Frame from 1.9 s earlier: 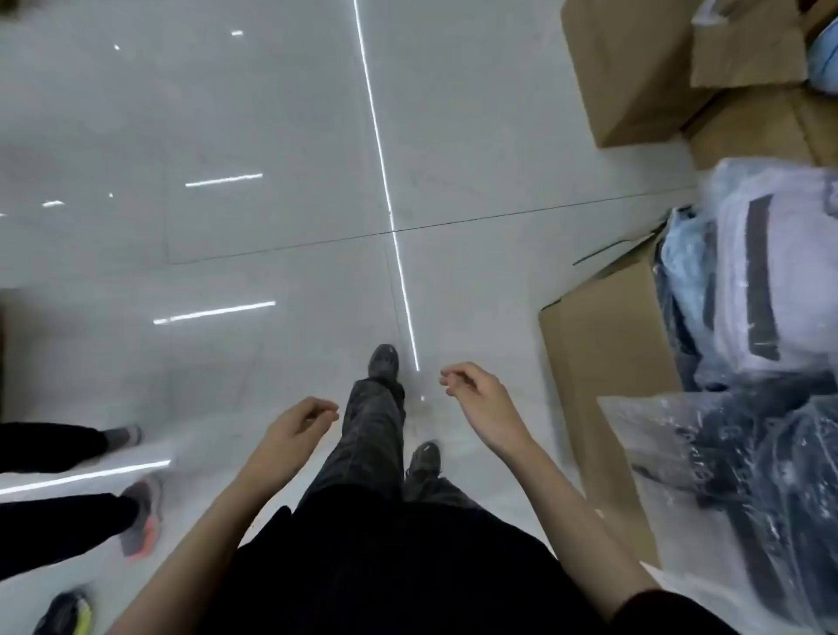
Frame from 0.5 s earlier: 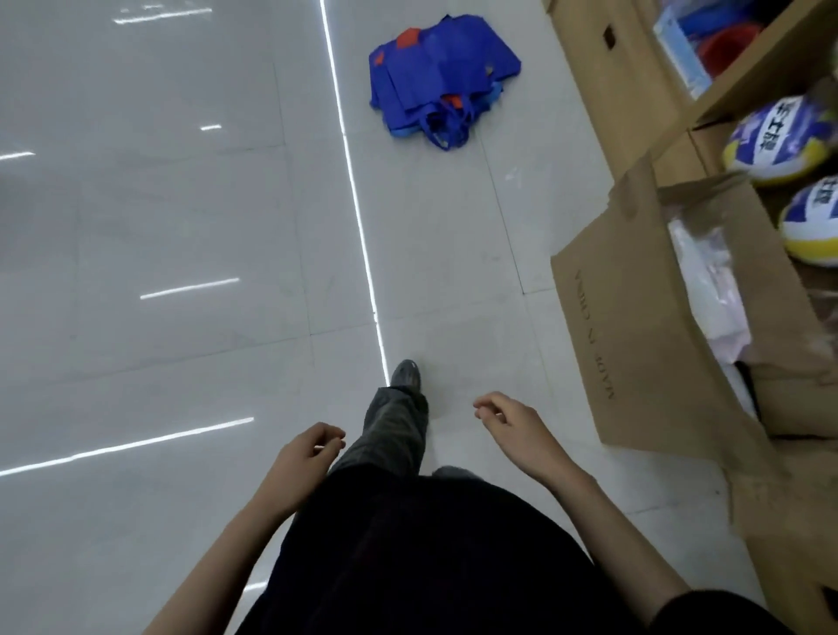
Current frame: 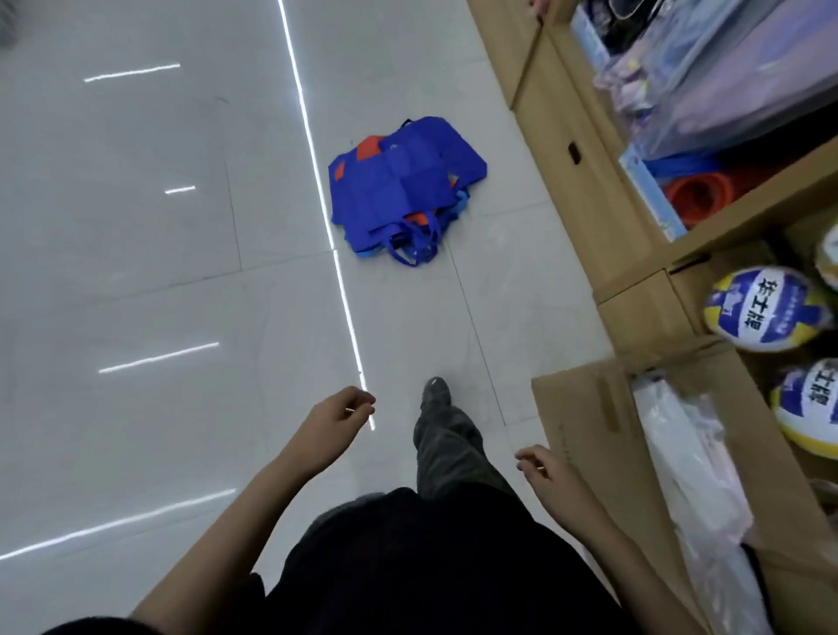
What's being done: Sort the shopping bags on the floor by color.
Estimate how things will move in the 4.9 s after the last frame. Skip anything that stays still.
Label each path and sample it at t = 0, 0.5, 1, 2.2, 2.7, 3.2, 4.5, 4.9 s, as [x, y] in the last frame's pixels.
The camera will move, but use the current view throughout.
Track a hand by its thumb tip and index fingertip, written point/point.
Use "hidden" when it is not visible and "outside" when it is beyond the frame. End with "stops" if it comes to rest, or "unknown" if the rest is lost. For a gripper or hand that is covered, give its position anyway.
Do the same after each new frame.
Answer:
dark blue tote bag: [388, 191] [388, 191] [388, 191] [394, 199] [352, 256] [326, 268] [310, 272] [312, 269]
orange printed tote bag: hidden hidden hidden [442, 183] [442, 183] [402, 190] [301, 197] [304, 192]
left hand: [369, 404]/[377, 403] [356, 205]/[365, 201] [438, 63]/[440, 73] [355, 212]/[348, 217] [362, 224]/[341, 231] [360, 263]/[340, 257] [341, 268]/[326, 265] [355, 237]/[348, 244]
right hand: [520, 464]/[510, 463] [462, 148]/[454, 155] [508, 90]/[503, 98] [416, 159]/[414, 144] [377, 214]/[376, 210] [375, 219]/[363, 214] [324, 221]/[317, 219] [367, 223]/[362, 217]

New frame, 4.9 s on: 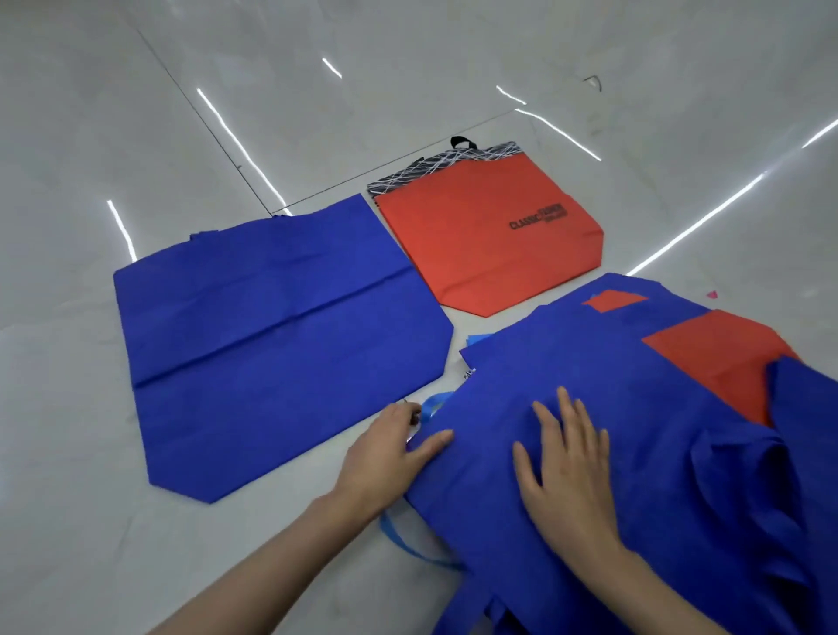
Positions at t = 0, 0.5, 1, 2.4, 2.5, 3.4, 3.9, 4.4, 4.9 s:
dark blue tote bag: [576, 484] [605, 570] [594, 550] [241, 262] [253, 295] [279, 326] [269, 332] stops
orange printed tote bag: [720, 360] [720, 360] [720, 360] [720, 360] [720, 360] [720, 360] [720, 360] [618, 405] [566, 458]
left hand: [450, 426]/[428, 410] [374, 423]/[378, 433] [388, 460]/[367, 445] [66, 275]/[51, 250] [169, 344]/[148, 319] [309, 459]/[273, 392] [419, 414]/[413, 374] [546, 403]/[532, 382] [471, 403]/[440, 381]
right hand: [517, 443]/[533, 414] [616, 421]/[649, 378] [580, 390]/[597, 401] [398, 206]/[397, 197] [385, 284]/[391, 266] [349, 421]/[362, 398] [539, 368]/[576, 346] [568, 471]/[572, 469] [525, 505]/[520, 508]

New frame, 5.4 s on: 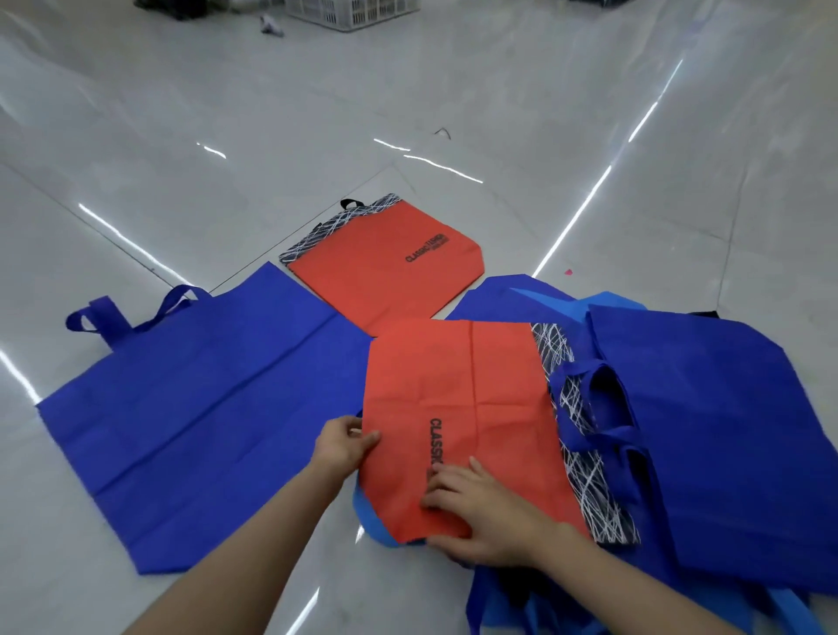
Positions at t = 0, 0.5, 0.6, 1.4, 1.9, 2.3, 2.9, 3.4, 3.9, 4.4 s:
orange printed tote bag: [471, 426] [349, 374] [341, 362] [396, 262] [389, 255] stops
dark blue tote bags: [720, 439] [720, 439] [720, 439] [720, 439] [720, 439] [709, 442] [600, 435] [551, 418] [490, 416] [441, 413]
left hand: [379, 433]/[372, 431] [364, 441]/[366, 442] [348, 418]/[357, 435] [329, 400]/[307, 375] [393, 402]/[404, 381] [524, 405]/[492, 397] [458, 357]/[417, 379] [427, 374]/[417, 377] [355, 379]/[381, 368] [329, 331]/[326, 333]
right hand: [428, 536]/[419, 496] [433, 403]/[432, 403] [448, 385]/[445, 375] [379, 333]/[387, 320] [549, 424]/[573, 392] [595, 454]/[591, 439] [585, 477]/[568, 434] [597, 442]/[562, 425] [515, 310]/[522, 279] [485, 284]/[474, 267]

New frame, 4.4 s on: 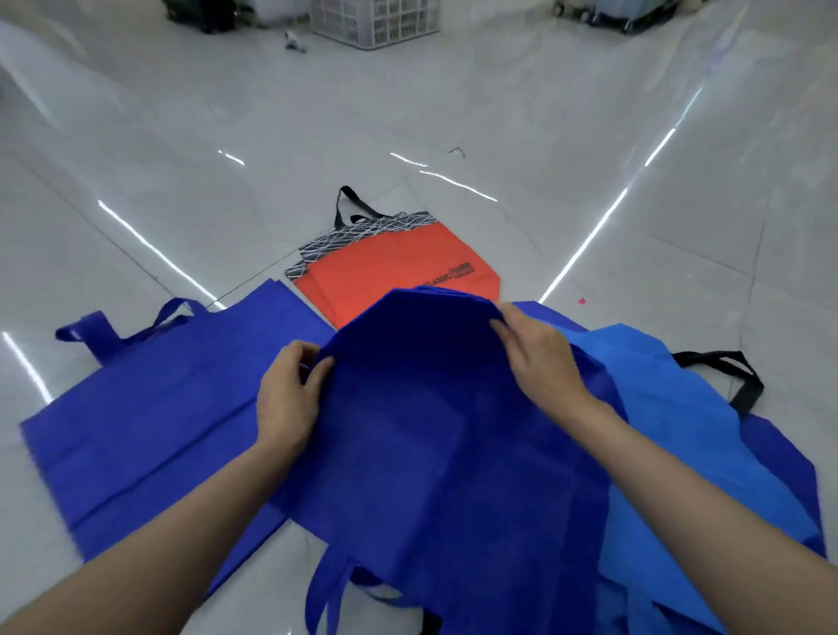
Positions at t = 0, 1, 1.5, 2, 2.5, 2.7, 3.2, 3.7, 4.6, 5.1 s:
dark blue tote bags: [439, 458] [229, 433] [178, 439] [178, 430] stops
orange printed tote bag: hidden [454, 400] [429, 427] [437, 434] [520, 359] [530, 327] [443, 285] stops
light blue tote bags: [687, 445] [687, 445] [687, 445] [687, 445] [687, 445] [687, 445] [687, 445] [616, 499] [733, 542] [653, 462]
left hand: [327, 356]/[324, 358] [202, 415]/[179, 405] [290, 464]/[278, 428] [348, 438]/[333, 404] [359, 414]/[342, 388] [360, 420]/[345, 398] [390, 402]/[379, 398] [480, 453]/[462, 437] [580, 520]/[564, 532] [511, 391]/[484, 386]
right hand: [494, 317]/[483, 297] [350, 407]/[356, 388] [455, 385]/[465, 367] [458, 344]/[478, 331] [614, 339]/[615, 334] [595, 370]/[600, 359] [535, 342]/[521, 348] [595, 521]/[607, 515] [581, 466]/[572, 454] [528, 494]/[518, 461]

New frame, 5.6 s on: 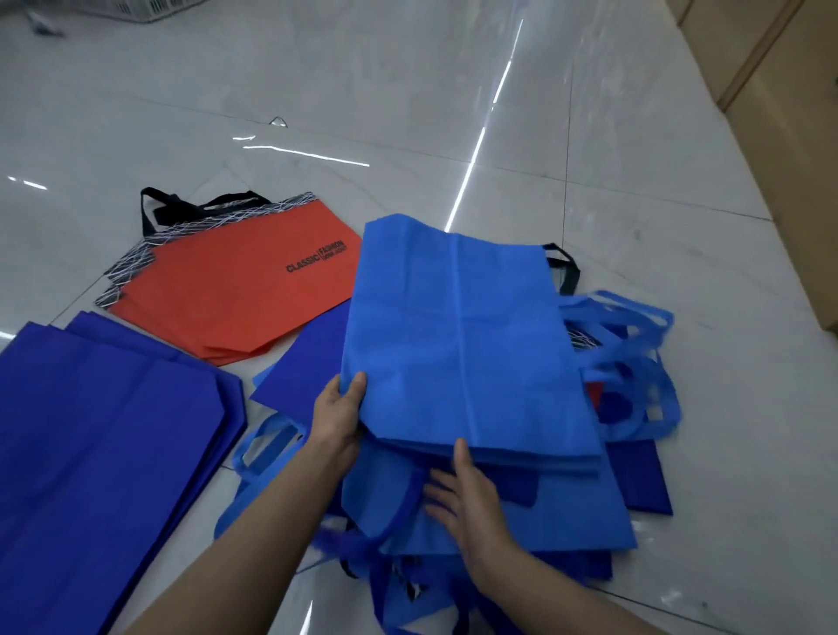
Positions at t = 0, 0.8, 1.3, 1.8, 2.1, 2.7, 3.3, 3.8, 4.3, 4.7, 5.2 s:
light blue tote bags: [465, 347] [629, 377] outside outside outside outside hidden hidden hidden hidden hidden
dark blue tote bag: [308, 373] [308, 373] [422, 366] [424, 356] [338, 360] [269, 378] [306, 362] [306, 362] [262, 374] [247, 355] [60, 451]
light blue tote bag: [550, 513] [550, 513] [550, 513] [550, 513] [535, 439] [531, 410] [745, 469] [778, 445] stops
orange printed tote bag: hidden hidden hidden hidden hidden hidden [492, 387] [493, 385] [511, 371] [534, 356] [397, 325]
left hand: [365, 371]/[370, 369] [540, 458]/[520, 410] [470, 467]/[439, 419] [452, 470]/[433, 437] [393, 409]/[371, 423] [443, 411]/[414, 371] [507, 453]/[486, 400] [489, 482]/[499, 423] [429, 434]/[408, 391] [333, 384]/[348, 341] [176, 493]/[159, 452]
right hand: [452, 436]/[434, 453] [692, 481]/[681, 483] [825, 579]/[800, 572] [663, 483]/[639, 521] [579, 434]/[632, 427] [606, 388]/[610, 385] [725, 450]/[764, 424] [610, 466]/[619, 438] [572, 397]/[570, 386] [583, 373]/[582, 374] [428, 314]/[433, 316]

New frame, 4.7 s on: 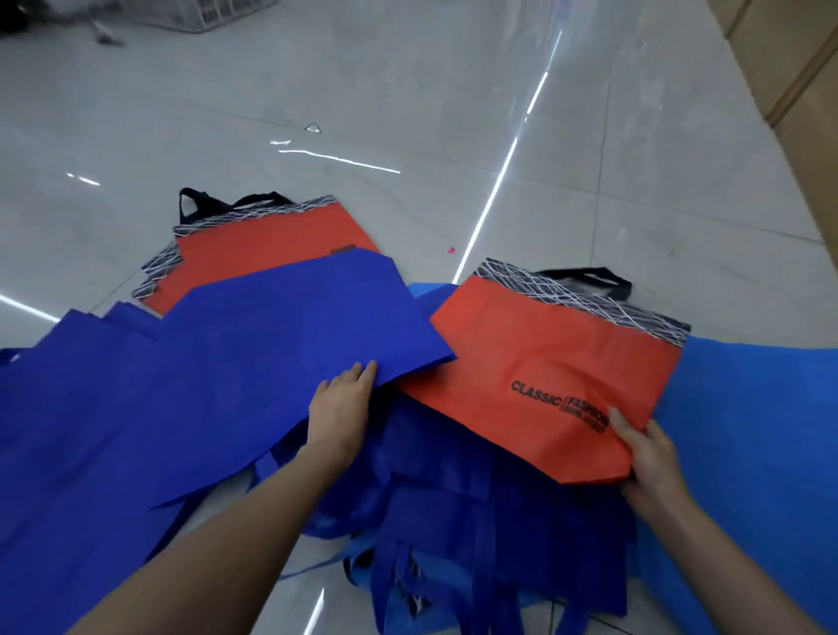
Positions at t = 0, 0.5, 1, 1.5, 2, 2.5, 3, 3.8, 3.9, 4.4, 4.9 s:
dark blue tote bag: [268, 354] [90, 433] [79, 429] [116, 458] [113, 476] [133, 501] [102, 483] [9, 523] stops
orange printed tote bag: [557, 373] [417, 333] [374, 296] [374, 296] [374, 296] [374, 296] [374, 296] [366, 291] [363, 272] [287, 263] [301, 263]
left hand: [350, 388]/[367, 346] [193, 484]/[180, 442] [146, 501]/[167, 461] outside [25, 564]/outside outside outside [205, 457]/[185, 421] [207, 461]/[185, 423] [204, 455]/[185, 428] [386, 391]/[364, 395]
right hand: [608, 395]/[607, 396] [449, 323]/[454, 326] [254, 365]/[267, 347] [221, 439]/[221, 409] [204, 397]/[217, 410] [195, 403]/[189, 409] [160, 516]/[165, 511] [389, 345]/[373, 323] [395, 332]/[376, 307] [354, 335]/[342, 295] [479, 432]/[507, 404]

